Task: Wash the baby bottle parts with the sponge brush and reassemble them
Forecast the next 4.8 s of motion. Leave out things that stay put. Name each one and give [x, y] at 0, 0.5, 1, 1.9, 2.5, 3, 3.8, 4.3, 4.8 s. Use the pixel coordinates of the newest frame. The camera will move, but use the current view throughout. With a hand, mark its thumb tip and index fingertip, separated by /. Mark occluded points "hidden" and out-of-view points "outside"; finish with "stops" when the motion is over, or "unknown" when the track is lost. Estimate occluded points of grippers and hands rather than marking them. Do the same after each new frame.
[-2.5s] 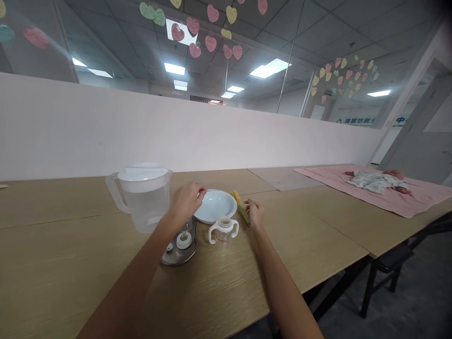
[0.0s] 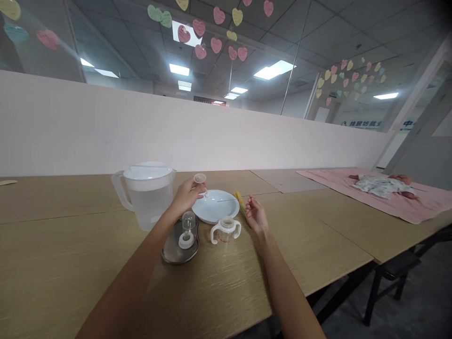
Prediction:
clear valve disc with weighted straw: [201, 182] [210, 192] [214, 192] [220, 184] [227, 189] [228, 191] [232, 197] [227, 197] [231, 199]
left hand: [205, 184]/[206, 186] [214, 197]/[216, 195] [212, 194]/[217, 193] [215, 184]/[219, 183] [222, 189]/[225, 190] [223, 190]/[226, 190] [225, 198]/[230, 198] stops
right hand: [250, 199]/[252, 197] [258, 197]/[257, 197] [256, 194]/[253, 196] [253, 195]/[249, 193] [252, 193]/[250, 194] [244, 194]/[241, 195] [238, 199]/[238, 199] [239, 198]/[234, 200] [239, 199]/[237, 203]

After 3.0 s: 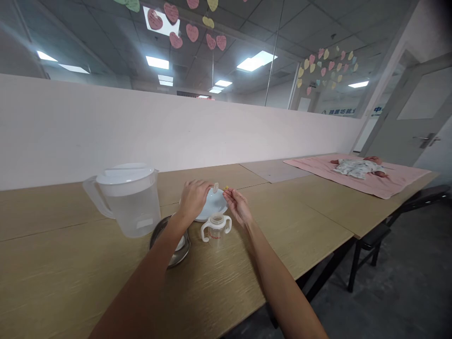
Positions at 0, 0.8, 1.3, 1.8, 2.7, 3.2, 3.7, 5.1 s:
clear valve disc with weighted straw: [215, 187] [221, 193] [216, 193] [220, 195] [198, 179] [194, 177] [202, 181] [203, 204]
left hand: [211, 187]/[214, 187] [214, 195]/[218, 195] [210, 196]/[216, 194] [212, 197]/[218, 197] [196, 180]/[198, 178] [197, 177]/[198, 178] [202, 184]/[203, 185] [201, 204]/[205, 206]
right hand: [233, 189]/[230, 190] [227, 194]/[227, 195] [228, 193]/[223, 196] [228, 194]/[226, 199] [255, 195]/[252, 199] stops

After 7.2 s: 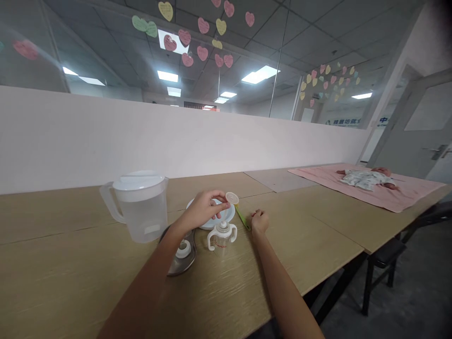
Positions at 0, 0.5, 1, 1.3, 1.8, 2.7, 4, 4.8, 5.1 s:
clear valve disc with weighted straw: [231, 200] [218, 212] [222, 219] [224, 223] stops
white collar ring with nipple: [184, 249] [184, 249] [184, 249] [184, 249] [184, 249] [182, 234] [239, 211] [240, 212] [242, 201]
left hand: [231, 206]/[230, 205] [226, 214]/[225, 210] [219, 223]/[227, 220] [221, 225]/[226, 223] [199, 219]/[203, 215] [179, 233]/[185, 231] unknown
right hand: [259, 211]/[255, 213] [252, 214]/[251, 217] [249, 216]/[249, 219] [248, 216]/[248, 219] [249, 218]/[248, 220] [250, 213]/[250, 217] [234, 219]/[240, 206] [232, 216]/[241, 210] [236, 205]/[247, 198]

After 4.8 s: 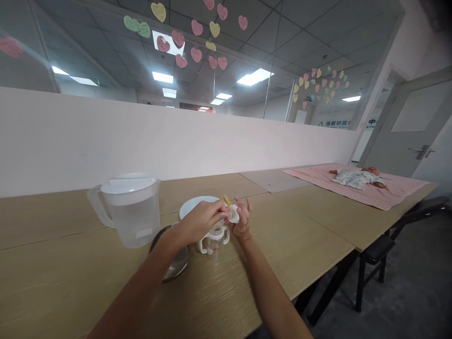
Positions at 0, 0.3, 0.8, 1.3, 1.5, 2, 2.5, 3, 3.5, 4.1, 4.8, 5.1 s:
white collar ring with nipple: [232, 214] [235, 203] [236, 205] [223, 222] [223, 223] [218, 224] [216, 224] [217, 223] [212, 227] stops
left hand: [228, 212]/[225, 220] [222, 212]/[228, 206] [217, 228]/[218, 234] [216, 228]/[215, 232] [215, 229]/[214, 233] [213, 233]/[214, 221] [207, 239]/[215, 216] [209, 240]/[216, 219] [209, 242]/[216, 225] [218, 226]/[222, 210] [213, 231]/[225, 205] [219, 232]/[221, 207]
right hand: [226, 218]/[235, 212] [230, 207]/[241, 199] [233, 206]/[237, 201] [219, 222]/[221, 216] [219, 224]/[220, 218] [214, 228]/[216, 217] [214, 228]/[219, 215] [216, 227]/[219, 214] [212, 231]/[214, 220] [209, 235]/[217, 215] stops

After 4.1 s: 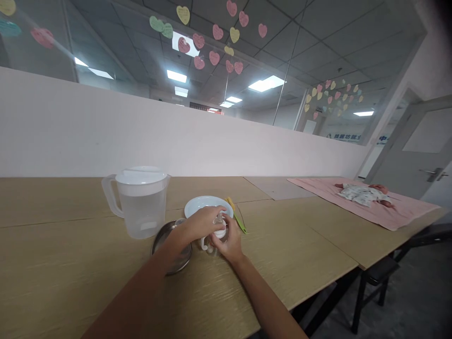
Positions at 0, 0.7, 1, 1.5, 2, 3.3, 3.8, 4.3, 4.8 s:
clear dome bottle cap: hidden hidden hidden hidden hidden hidden [218, 208] [222, 220] [222, 221]

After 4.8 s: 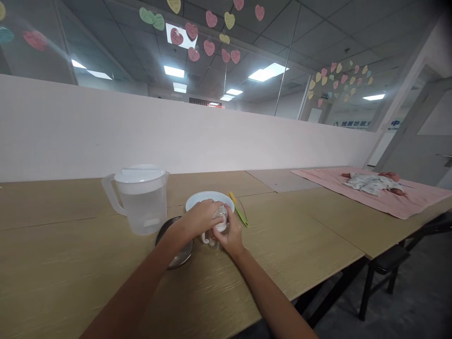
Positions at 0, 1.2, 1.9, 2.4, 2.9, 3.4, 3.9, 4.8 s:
clear dome bottle cap: [221, 216] [220, 216] [220, 217] [221, 216] [223, 217] [217, 198] [208, 213] [208, 216]
left hand: [222, 216]/[226, 211] [221, 220]/[222, 213] [218, 214]/[218, 192] [220, 224]/[224, 207] [218, 224]/[225, 217] [223, 205]/[220, 193] [202, 216]/[213, 202] [205, 220]/[218, 213]

